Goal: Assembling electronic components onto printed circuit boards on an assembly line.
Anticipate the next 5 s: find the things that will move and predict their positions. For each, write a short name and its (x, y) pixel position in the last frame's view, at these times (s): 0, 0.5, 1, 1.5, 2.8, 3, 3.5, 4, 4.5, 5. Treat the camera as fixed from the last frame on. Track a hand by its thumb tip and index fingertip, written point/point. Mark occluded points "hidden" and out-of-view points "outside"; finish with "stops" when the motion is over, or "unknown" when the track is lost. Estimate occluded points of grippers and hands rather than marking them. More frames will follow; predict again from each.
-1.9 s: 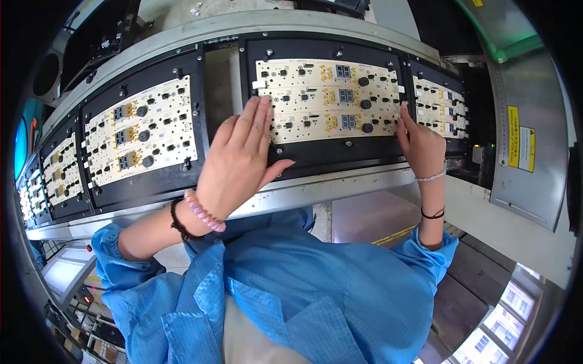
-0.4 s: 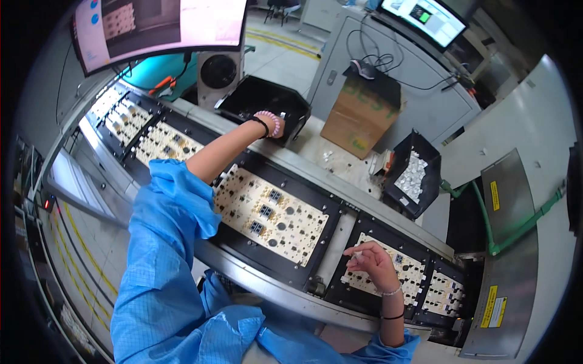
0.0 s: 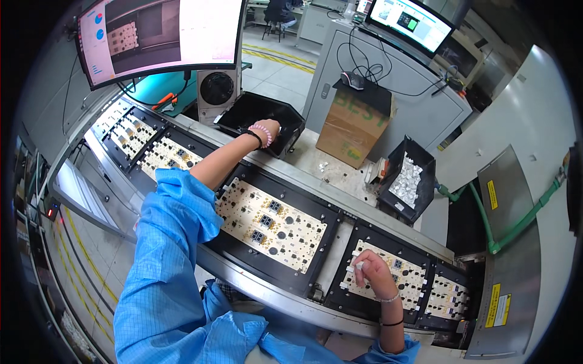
small white plastic connector: (359, 266) (363, 251) (327, 232) (328, 234) (343, 241) (338, 256) (342, 254) (343, 255) (349, 259) (349, 262)
small black electronic component: hidden (265, 128) (234, 149) (241, 146) (243, 147) (243, 149) (242, 153) (241, 157) (243, 156) (251, 163)
left hand: (268, 139)/(266, 137) (262, 124)/(265, 128) (233, 142)/(233, 150) (234, 143)/(249, 144) (236, 147)/(246, 151) (236, 148)/(246, 151) (234, 152)/(243, 155) (234, 156)/(243, 157) (236, 156)/(246, 156) (244, 163)/(253, 164)
right hand: (359, 261)/(353, 262) (364, 248)/(362, 246) (328, 235)/(328, 226) (329, 235)/(329, 229) (344, 244)/(347, 239) (340, 258)/(342, 252) (343, 257)/(345, 251) (344, 257)/(347, 254) (351, 262)/(355, 257) (351, 265)/(355, 261)

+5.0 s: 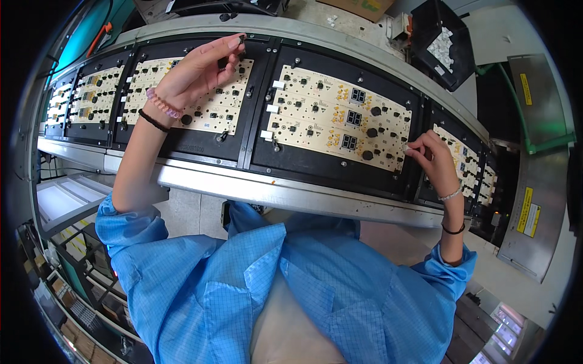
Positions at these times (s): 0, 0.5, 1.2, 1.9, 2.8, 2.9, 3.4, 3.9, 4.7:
small white plastic connector: (405, 147) (407, 149) (416, 162) (422, 156) (469, 162) stops
small black electronic component: (241, 39) (241, 43) (252, 57) (253, 44) (425, 102) (438, 110) (480, 144) hidden hidden
left hand: (230, 42)/(245, 40) (231, 44)/(245, 43) (241, 58)/(257, 56) (243, 46)/(258, 44) (438, 150)/(443, 146) (446, 151)/(450, 148) outside outside (386, 31)/(389, 30)
right hand: (411, 153)/(416, 149) (411, 153)/(416, 149) (419, 166)/(424, 164) (427, 160)/(431, 155) (429, 117)/(422, 122) (434, 119)/(429, 123) (482, 132)/(475, 143) (474, 144)/(470, 147) (415, 103)/(420, 101)

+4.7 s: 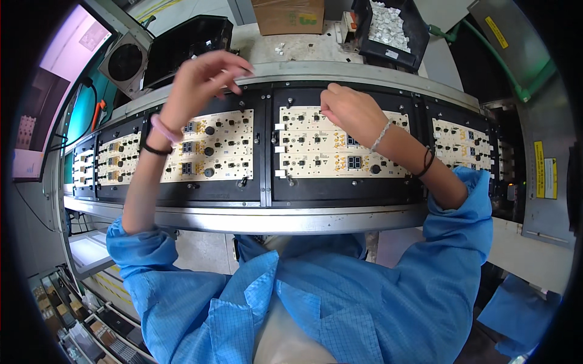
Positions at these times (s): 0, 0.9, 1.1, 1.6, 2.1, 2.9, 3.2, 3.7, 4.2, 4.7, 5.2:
small black electronic component: hidden (373, 80) (358, 93) (354, 99) (349, 103) (352, 106) (344, 155) (329, 162) hidden hidden hidden
small black electronic component: hidden (325, 129) hidden hidden hidden hidden (342, 136) (342, 136) hidden hidden hidden
left hand: (238, 72)/(246, 67) (321, 128)/(320, 125) (318, 131)/(317, 128) (320, 132)/(318, 130) (326, 131)/(321, 130) (338, 133)/(335, 128) (292, 133)/(297, 131) (205, 329)/(210, 314) (179, 352)/(182, 338) (169, 350)/(172, 340) (182, 352)/(186, 340)
right hand: (325, 110)/(329, 106) (381, 88)/(365, 73) (367, 93)/(349, 85) (360, 97)/(345, 87) (356, 104)/(346, 97) (358, 109)/(350, 101) (351, 155)/(349, 150) (339, 156)/(327, 143) (190, 86)/(187, 84) (232, 45)/(227, 46) (363, 31)/(365, 23)

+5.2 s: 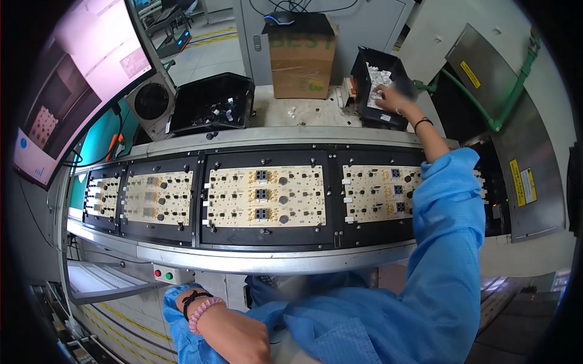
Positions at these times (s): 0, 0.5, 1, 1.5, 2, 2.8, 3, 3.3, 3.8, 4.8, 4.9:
small white plastic connector: hidden (392, 80) (452, 148) (453, 165) (449, 172) (447, 169) (447, 170) (448, 171) (449, 171) (454, 174) (454, 174)
small white plastic connector: hidden hidden (470, 158) hidden hidden hidden hidden hidden hidden (469, 177) (471, 179)
left hand: outside (340, 276)/(339, 269) (339, 197)/(337, 204) (201, 107)/(201, 106) (201, 113)/(199, 113) (204, 110)/(198, 110) (204, 108)/(198, 109) (203, 108)/(198, 109) stops
right hand: (374, 100)/(374, 92) (398, 80)/(394, 78) (460, 148)/(453, 142) (459, 166)/(456, 160) (455, 174)/(458, 170) (455, 174)/(454, 171) (455, 171)/(455, 168) (455, 172)/(454, 168) (456, 170)/(457, 166) (469, 176)/(464, 173) (472, 179)/(467, 179)

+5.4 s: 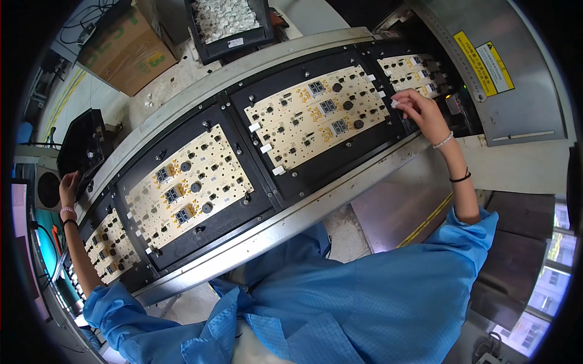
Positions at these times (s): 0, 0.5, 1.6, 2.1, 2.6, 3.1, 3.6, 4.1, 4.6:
small white plastic connector: (394, 104) (403, 102) (391, 121) (365, 158) hidden hidden hidden hidden hidden
small black electronic component: hidden hidden hidden (95, 230) (128, 278) (136, 247) (168, 180) (180, 172) (184, 169)
small white plastic connector: hidden hidden hidden hidden hidden hidden hidden (181, 61) (182, 144)
left hand: (77, 172)/(78, 172) (76, 173)/(76, 172) (63, 186)/(64, 181) (88, 251)/(88, 247) (119, 303)/(119, 299) (119, 287)/(118, 282) (140, 211)/(136, 207) (153, 195)/(148, 194) (157, 192)/(152, 191)
right hand: (401, 106)/(396, 99) (405, 109)/(404, 99) (403, 120)/(405, 115) (261, 56)/(263, 49) (213, 40)/(222, 29) (205, 56)/(220, 40) (210, 24)/(220, 21) (181, 53)/(175, 64) (177, 130)/(177, 142)

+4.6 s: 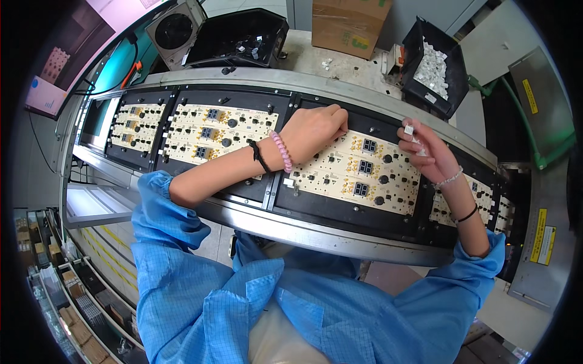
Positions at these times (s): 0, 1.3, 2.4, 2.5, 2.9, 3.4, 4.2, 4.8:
small black electronic component: (344, 133) (374, 135) (374, 135) (374, 135) (374, 135) (374, 135) hidden hidden
small white plastic connector: (409, 130) (445, 142) (449, 170) (448, 169) (448, 172) (445, 173) (450, 175) (454, 176)
small black electronic component: hidden hidden (351, 74) (361, 81) (357, 94) (372, 111) (392, 156) (398, 153)
bunch of white connectors: (421, 151) (447, 158) (463, 174) (462, 175) (460, 172) (458, 169) (457, 176) (475, 153)
left hand: (342, 132)/(339, 127) (255, 54)/(253, 51) (349, 72)/(347, 71) (357, 78)/(356, 77) (354, 93)/(355, 91) (367, 110)/(366, 107) (390, 154)/(393, 149) (397, 152)/(398, 148)
right hand: (415, 119)/(407, 125) (452, 140)/(440, 138) (453, 175)/(455, 169) (452, 174)/(454, 168) (451, 175)/(455, 171) (450, 175)/(454, 171) (465, 142)/(461, 132) (478, 144)/(474, 132)

